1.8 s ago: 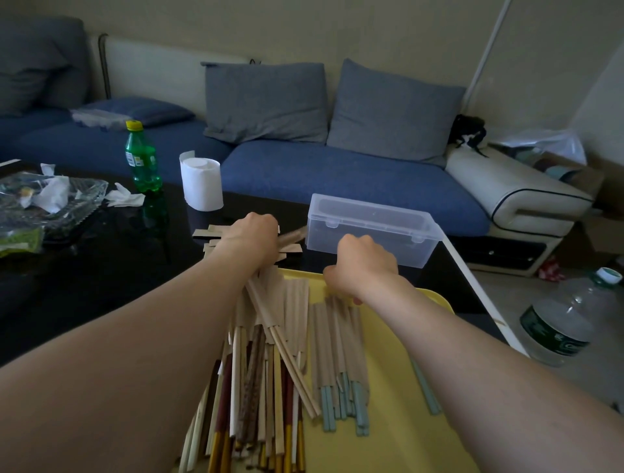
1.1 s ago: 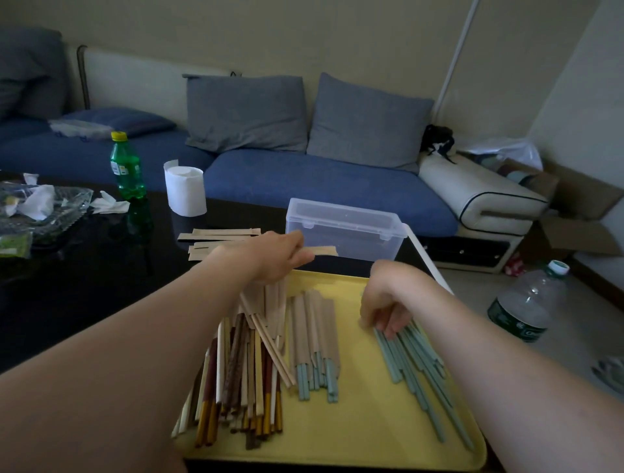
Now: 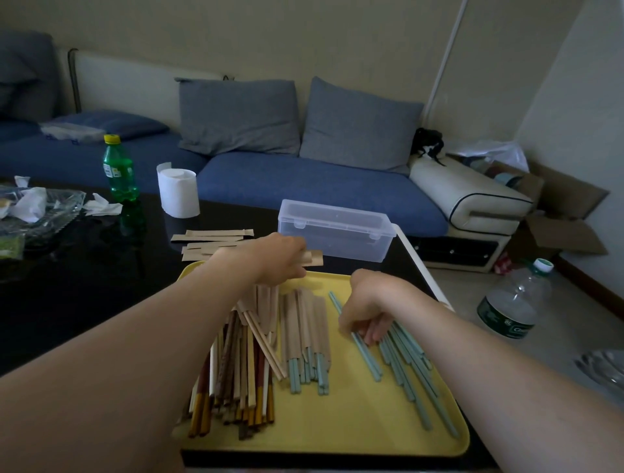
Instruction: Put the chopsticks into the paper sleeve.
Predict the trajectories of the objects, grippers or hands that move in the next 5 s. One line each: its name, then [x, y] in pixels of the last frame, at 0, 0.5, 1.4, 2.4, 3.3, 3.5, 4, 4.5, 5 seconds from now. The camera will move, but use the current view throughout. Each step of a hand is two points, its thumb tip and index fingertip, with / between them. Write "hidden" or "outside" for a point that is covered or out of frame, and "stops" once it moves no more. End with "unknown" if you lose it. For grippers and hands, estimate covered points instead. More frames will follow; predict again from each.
brown paper sleeve: [308, 258] [303, 258] [313, 263] [307, 266] [303, 271] [307, 267] [312, 267] [313, 291] [324, 327]
pale green chopstick: [359, 337] [351, 291] [328, 262] [314, 270] [310, 275] [314, 270] [326, 273] [331, 318] [336, 372]
pale green chopstick: [355, 337] [359, 335] [359, 335] [360, 336] [324, 274] [319, 267] [329, 271] [335, 316] [340, 372]
left hand: [306, 271]/[300, 260] [296, 262]/[293, 257] [319, 264]/[314, 269] [304, 266]/[303, 270] [304, 274]/[303, 276] [308, 271]/[309, 272] [315, 272]/[318, 270] [290, 263]/[297, 229] [233, 264]/[222, 239]
right hand: [351, 330]/[358, 323] [346, 286]/[357, 294] [322, 271]/[324, 251] [357, 333]/[362, 315] [339, 278]/[330, 274] [327, 261]/[320, 247] [330, 232]/[322, 243] [328, 308]/[327, 293] [317, 273]/[321, 278]

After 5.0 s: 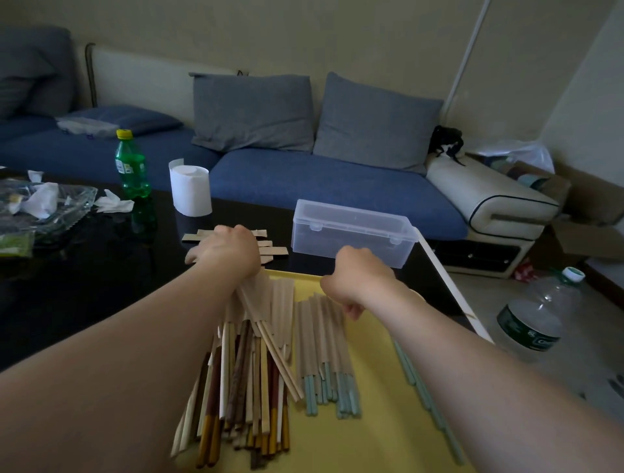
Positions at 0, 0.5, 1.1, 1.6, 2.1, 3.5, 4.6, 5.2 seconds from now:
brown paper sleeve: hidden hidden [267, 242] [309, 227] [347, 271] [338, 280] [331, 284] [322, 285]
pale green chopstick: hidden hidden hidden hidden hidden [355, 291] [344, 293] [334, 295]
pale green chopstick: hidden hidden hidden hidden hidden [401, 361] [398, 356] [377, 334]
left hand: [246, 268]/[235, 241] [249, 254]/[244, 232] [249, 239]/[254, 231] [288, 240]/[300, 222] [340, 270]/[337, 270] [318, 281]/[333, 271] [318, 285]/[330, 276] [307, 284]/[323, 277]
right hand: [335, 280]/[340, 286] [300, 259]/[304, 248] [303, 260]/[307, 250] [371, 279]/[366, 271] [382, 337]/[389, 315] [363, 299]/[356, 293] [383, 337]/[392, 324] [365, 304]/[378, 317]

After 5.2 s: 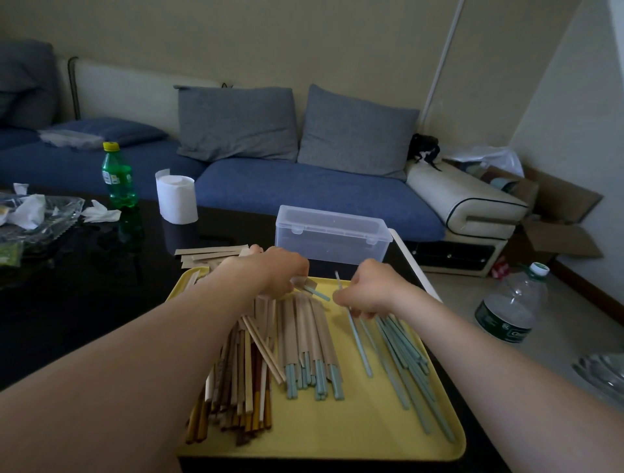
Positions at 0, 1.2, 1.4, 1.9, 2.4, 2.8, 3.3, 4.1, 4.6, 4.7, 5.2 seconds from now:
brown paper sleeve: [302, 283] [315, 276] [319, 281] [315, 287] [310, 316] [317, 330] stops
brown paper sleeve: hidden hidden hidden hidden hidden hidden hidden [263, 245] [301, 259] [305, 264] [312, 276]
pale green chopstick: [314, 292] [331, 282] [333, 286] [331, 296] [337, 349] [334, 376] stops
pale green chopstick: [353, 325] [344, 283] [344, 286] [335, 295] [341, 347] [339, 375] stops
pale green chopstick: [383, 362] [383, 362] [383, 362] [383, 362] [383, 362] [383, 362] [383, 362] [383, 362] [383, 362] [385, 366] [352, 296]
left hand: [289, 283]/[304, 276] [312, 286]/[322, 278] [322, 291]/[331, 284] [317, 303]/[321, 270] [286, 279]/[306, 259] [250, 272]/[246, 258] [245, 265]/[250, 249] [250, 244]/[256, 240] [297, 265]/[293, 257] [304, 270]/[297, 260] [303, 277]/[311, 266]
right hand: [342, 299]/[354, 310] [373, 234]/[361, 249] [359, 232]/[344, 246] [324, 285]/[323, 281] [333, 338]/[334, 331] [325, 289]/[330, 312] [290, 266]/[296, 263] [296, 257]/[302, 255] [358, 326]/[367, 317] [363, 339]/[375, 333] [337, 284]/[338, 288]

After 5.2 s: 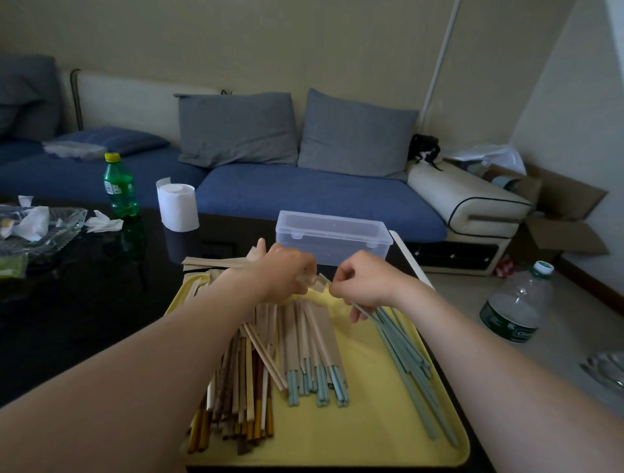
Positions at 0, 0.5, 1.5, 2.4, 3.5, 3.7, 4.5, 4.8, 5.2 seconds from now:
brown paper sleeve: [312, 281] [308, 282] [307, 277] [323, 293] [309, 288] [312, 291] [317, 286] [313, 290] [312, 318]
pale green chopstick: [351, 301] [329, 288] [320, 281] [333, 299] [316, 293] [320, 296] [330, 289] [321, 294] [323, 359]
pale green chopstick: hidden hidden [403, 378] [403, 380] [332, 292] [330, 293] [335, 287] [325, 292] [328, 358]
left hand: [304, 282]/[311, 271] [309, 292]/[315, 281] [306, 278]/[309, 275] [325, 292]/[327, 289] [311, 290]/[312, 291] [313, 292]/[317, 291] [321, 289]/[325, 282] [320, 300]/[325, 263] [268, 267]/[272, 248]
right hand: [337, 289]/[339, 292] [327, 290]/[336, 269] [335, 278]/[327, 252] [387, 351]/[400, 351] [340, 292]/[332, 292] [335, 295]/[328, 289] [337, 252]/[327, 260] [307, 293]/[311, 292] [319, 330]/[328, 331]

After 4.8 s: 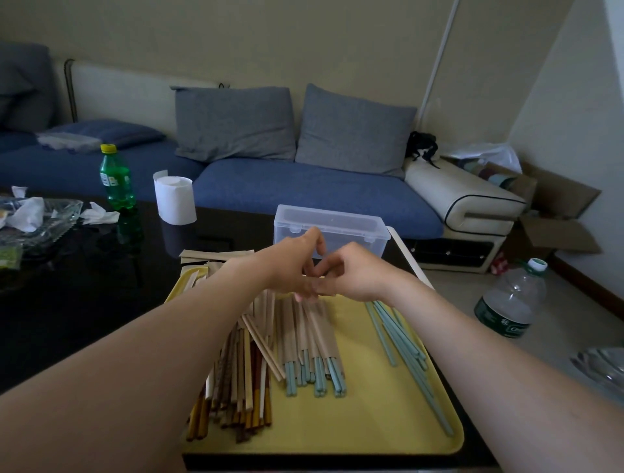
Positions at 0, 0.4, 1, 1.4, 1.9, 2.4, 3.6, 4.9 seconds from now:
brown paper sleeve: [312, 283] [311, 310] stops
brown paper sleeve: hidden hidden hidden [261, 253] [305, 228] [322, 239] [311, 236] [312, 245]
pale green chopstick: [320, 287] [321, 351] [321, 356] [321, 356] [321, 356] [321, 356] [321, 356] hidden
pale green chopstick: [324, 285] [326, 350] [326, 355] [326, 355] [326, 355] [326, 355] [326, 355] hidden
pale green chopstick: [380, 333] [380, 333] [380, 333] [380, 333] [380, 333] [378, 340] [333, 281] [317, 286]
left hand: [318, 294]/[324, 257] [266, 261]/[271, 241] [259, 262]/[262, 248] [253, 256]/[258, 246] [300, 226]/[293, 228] [323, 238]/[325, 241] [319, 243]/[323, 235] [315, 252]/[319, 262]
right hand: [306, 286]/[310, 285] [317, 322]/[326, 324] [300, 259]/[308, 264] [297, 255]/[306, 252] [348, 282]/[345, 286] [368, 332]/[378, 319] [324, 273]/[347, 250] [344, 276]/[353, 284]

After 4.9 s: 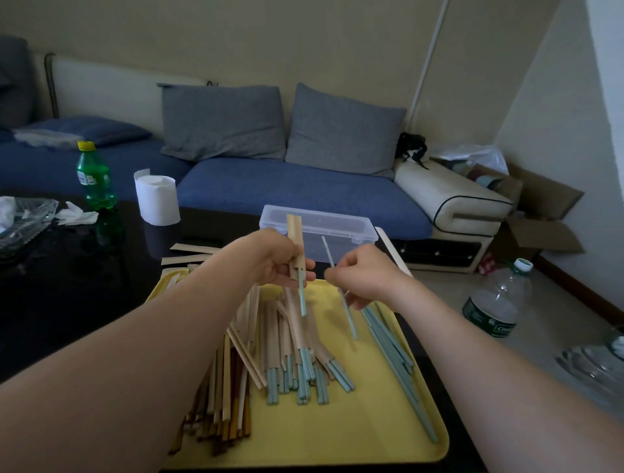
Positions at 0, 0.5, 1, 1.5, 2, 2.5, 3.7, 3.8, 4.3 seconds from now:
brown paper sleeve: [296, 246] [295, 240] [299, 237] [299, 233] [309, 284] [304, 320] stops
brown paper sleeve: hidden hidden hidden hidden hidden hidden [249, 264] [261, 249] [320, 258]
pale green chopstick: [301, 288] [299, 279] [313, 276] [312, 276] [303, 319] [320, 363] stops
pale green chopstick: [339, 287] [327, 309] [321, 290] [317, 279] [308, 319] [325, 362] stops
left hand: [300, 252]/[304, 263] [298, 241]/[292, 242] [306, 245]/[302, 247] [305, 241]/[304, 244] [312, 292]/[309, 297] [252, 246]/[244, 245] [245, 264]/[247, 253] [251, 254]/[253, 236] [310, 267]/[312, 261]
right hand: [329, 277]/[338, 285] [320, 297]/[318, 302] [322, 311]/[324, 310] [330, 304]/[312, 308] [321, 271]/[317, 281] [309, 298]/[322, 298] [278, 259]/[285, 248] [283, 260]/[290, 251] [364, 319]/[369, 316]

